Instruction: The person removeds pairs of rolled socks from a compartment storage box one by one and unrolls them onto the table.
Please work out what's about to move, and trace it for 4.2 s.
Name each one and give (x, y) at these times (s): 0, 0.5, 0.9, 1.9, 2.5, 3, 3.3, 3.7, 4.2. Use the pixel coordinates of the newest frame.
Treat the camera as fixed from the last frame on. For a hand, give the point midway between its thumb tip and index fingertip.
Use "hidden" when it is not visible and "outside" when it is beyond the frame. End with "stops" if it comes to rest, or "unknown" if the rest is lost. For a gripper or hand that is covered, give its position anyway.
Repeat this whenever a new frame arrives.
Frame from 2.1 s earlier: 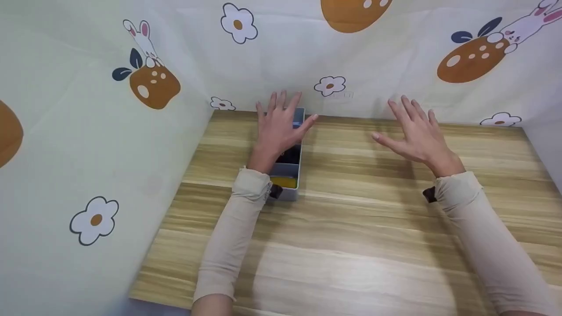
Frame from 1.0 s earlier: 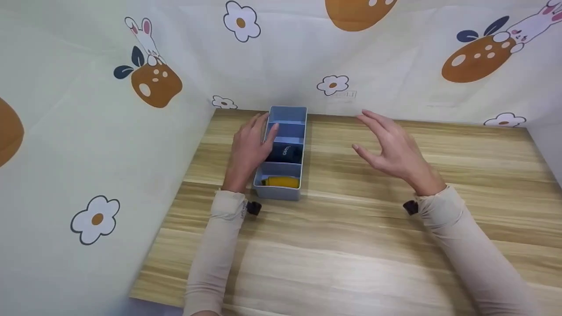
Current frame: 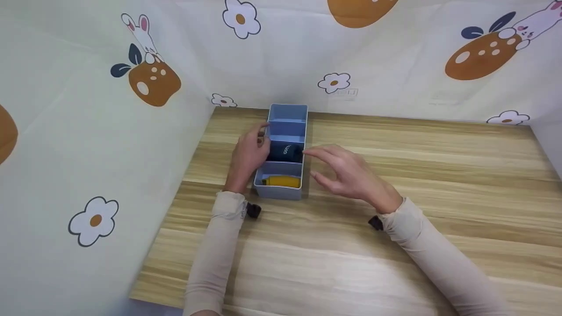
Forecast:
yellow sock with striped cuff: (282, 181) (282, 181) (282, 181) (278, 179) (278, 179) (279, 177) (281, 175) (284, 170) (304, 163)
yellow sock with striped cuff: (282, 181) (282, 181) (282, 181) (278, 179) (278, 179) (279, 177) (281, 175) (284, 170) (304, 163)
right hand: (305, 166) (290, 179) (281, 182) (279, 186) (284, 183) (282, 182) (280, 179) (284, 172) (303, 167)

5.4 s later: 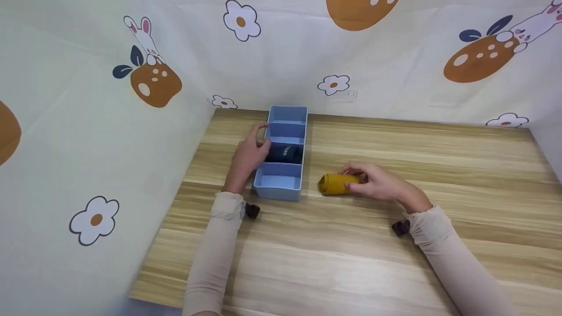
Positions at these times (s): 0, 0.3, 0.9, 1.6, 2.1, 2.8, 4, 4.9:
yellow sock with striped cuff: (339, 183) (338, 180) (342, 181) (345, 182) (341, 174) stops
yellow sock with striped cuff: (339, 183) (338, 180) (342, 181) (345, 182) (341, 174) stops
left hand: (265, 134) (266, 133) (330, 183) (335, 180) (340, 198) (346, 197) (337, 201) (339, 207)
right hand: (339, 184) (341, 179) (341, 179) (344, 183) (343, 178) (344, 174) (343, 169) (339, 165)

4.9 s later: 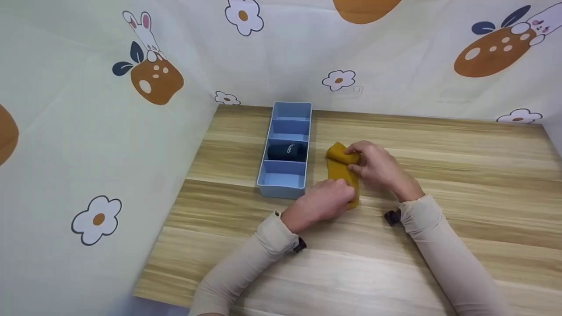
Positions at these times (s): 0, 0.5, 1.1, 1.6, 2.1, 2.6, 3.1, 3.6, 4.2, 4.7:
left hand: (344, 206) (343, 210) (344, 216) (344, 220) (345, 222) (347, 225) (344, 229) (342, 227) (357, 226) (334, 174)
right hand: (344, 163) (342, 161) (343, 157) (344, 157) (346, 154) (352, 146) (353, 149) (357, 143) (359, 145) (358, 158)

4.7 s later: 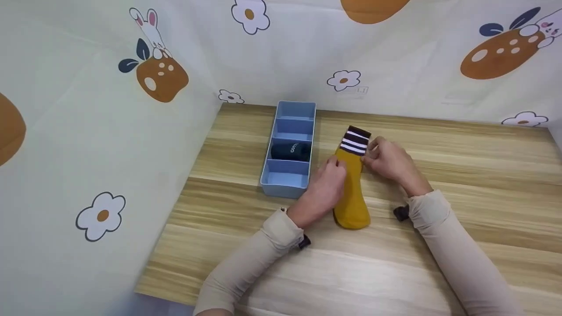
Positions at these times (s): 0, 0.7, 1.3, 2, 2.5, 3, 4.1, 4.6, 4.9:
yellow sock with striped cuff: (352, 176) (353, 178) (381, 176) (380, 172) (378, 174) (380, 179) (382, 178) (382, 168) (382, 168)
left hand: (338, 175) (332, 175) (337, 181) (344, 185) (344, 185) (344, 185) (345, 184) (334, 150) (301, 129)
right hand: (362, 159) (360, 174) (391, 170) (385, 152) (382, 182) (390, 201) (375, 160) (374, 157) (364, 149)

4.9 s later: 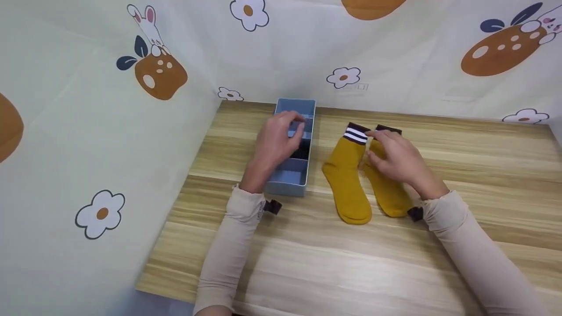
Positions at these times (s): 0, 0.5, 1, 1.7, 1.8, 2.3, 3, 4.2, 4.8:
dark green rolled socks: (300, 150) (300, 150) (300, 150) (286, 147) (286, 147) (283, 148) (281, 146) (297, 143) (316, 149)
left hand: (300, 127) (272, 127) stops
right hand: (364, 147) (332, 152) (300, 154) (290, 153) (290, 154) (293, 153) (290, 151) (308, 146) (328, 152)

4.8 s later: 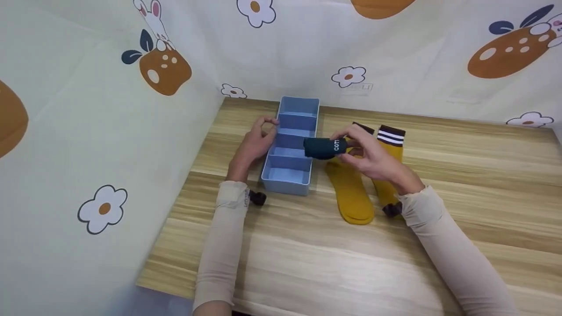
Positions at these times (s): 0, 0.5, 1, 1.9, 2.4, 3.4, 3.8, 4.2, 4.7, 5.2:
dark green rolled socks: (325, 147) (352, 154) (381, 160) (425, 168) (427, 173) (433, 178) stops
left hand: (273, 128) (273, 129) (274, 129) (274, 127) (328, 131) (422, 201) (424, 202) (422, 208) (423, 214) (424, 218)
right hand: (332, 151) (359, 159) (388, 165) (431, 173) (433, 175) (436, 176) (437, 175) (429, 176) (429, 173) (435, 168)

